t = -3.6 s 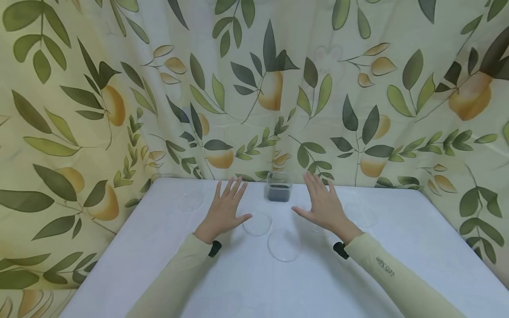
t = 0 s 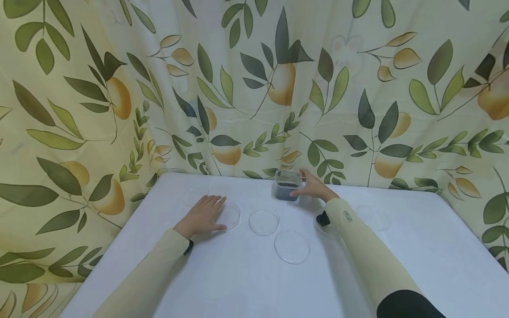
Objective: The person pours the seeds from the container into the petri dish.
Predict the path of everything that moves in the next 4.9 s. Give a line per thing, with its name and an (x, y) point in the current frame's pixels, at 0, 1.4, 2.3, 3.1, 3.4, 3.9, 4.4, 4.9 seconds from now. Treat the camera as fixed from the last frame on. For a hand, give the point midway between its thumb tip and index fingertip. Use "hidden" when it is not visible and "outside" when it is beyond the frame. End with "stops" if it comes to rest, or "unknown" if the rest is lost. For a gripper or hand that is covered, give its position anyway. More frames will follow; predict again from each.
clear square seed container: (287, 185) (287, 186) (287, 185) (284, 184) (282, 182) (278, 181) (268, 183) (261, 184)
right hand: (304, 180) (303, 184) (301, 184) (298, 182) (296, 183) (292, 180) (282, 184) (274, 182)

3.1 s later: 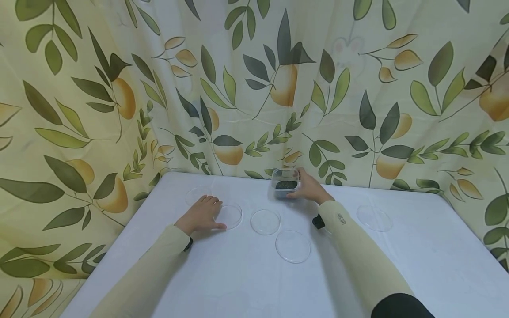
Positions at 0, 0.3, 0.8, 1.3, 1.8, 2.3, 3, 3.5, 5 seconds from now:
clear square seed container: (285, 184) (284, 182) (280, 181) (270, 183) (263, 183) (256, 188) (247, 192) (244, 191) (240, 188)
right hand: (300, 183) (297, 183) (293, 181) (284, 184) (275, 182) (268, 188) (261, 192) (258, 191) (253, 188)

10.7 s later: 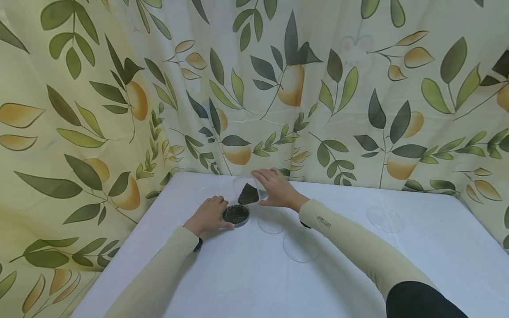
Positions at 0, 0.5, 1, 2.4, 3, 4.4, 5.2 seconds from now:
clear square seed container: (248, 190) (257, 188) (271, 184) (285, 190) (291, 191) stops
right hand: (263, 187) (274, 184) (287, 183) (300, 187) (308, 189) (279, 184) (248, 200)

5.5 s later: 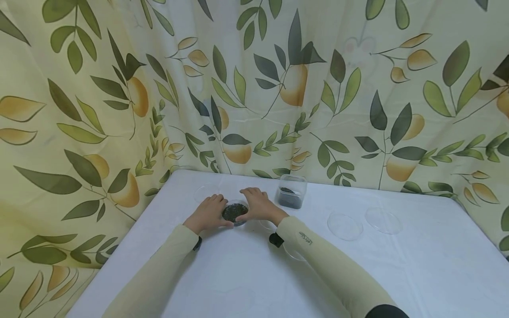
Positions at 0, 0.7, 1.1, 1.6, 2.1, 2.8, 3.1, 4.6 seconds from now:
left hand: (239, 216) (239, 214) (239, 214) (239, 214) (238, 212) (220, 195) (216, 193) (216, 193)

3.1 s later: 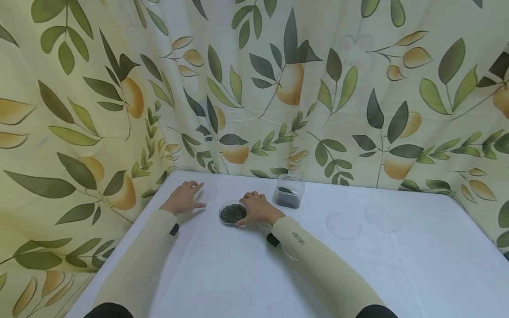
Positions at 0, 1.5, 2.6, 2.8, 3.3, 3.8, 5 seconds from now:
clear round petri dish lid: (205, 193) (206, 193) (205, 197) (207, 197) (213, 198) (216, 197) (229, 203)
left hand: (214, 194) (213, 194) (213, 196) (215, 196) (220, 197) (223, 197) (237, 203)

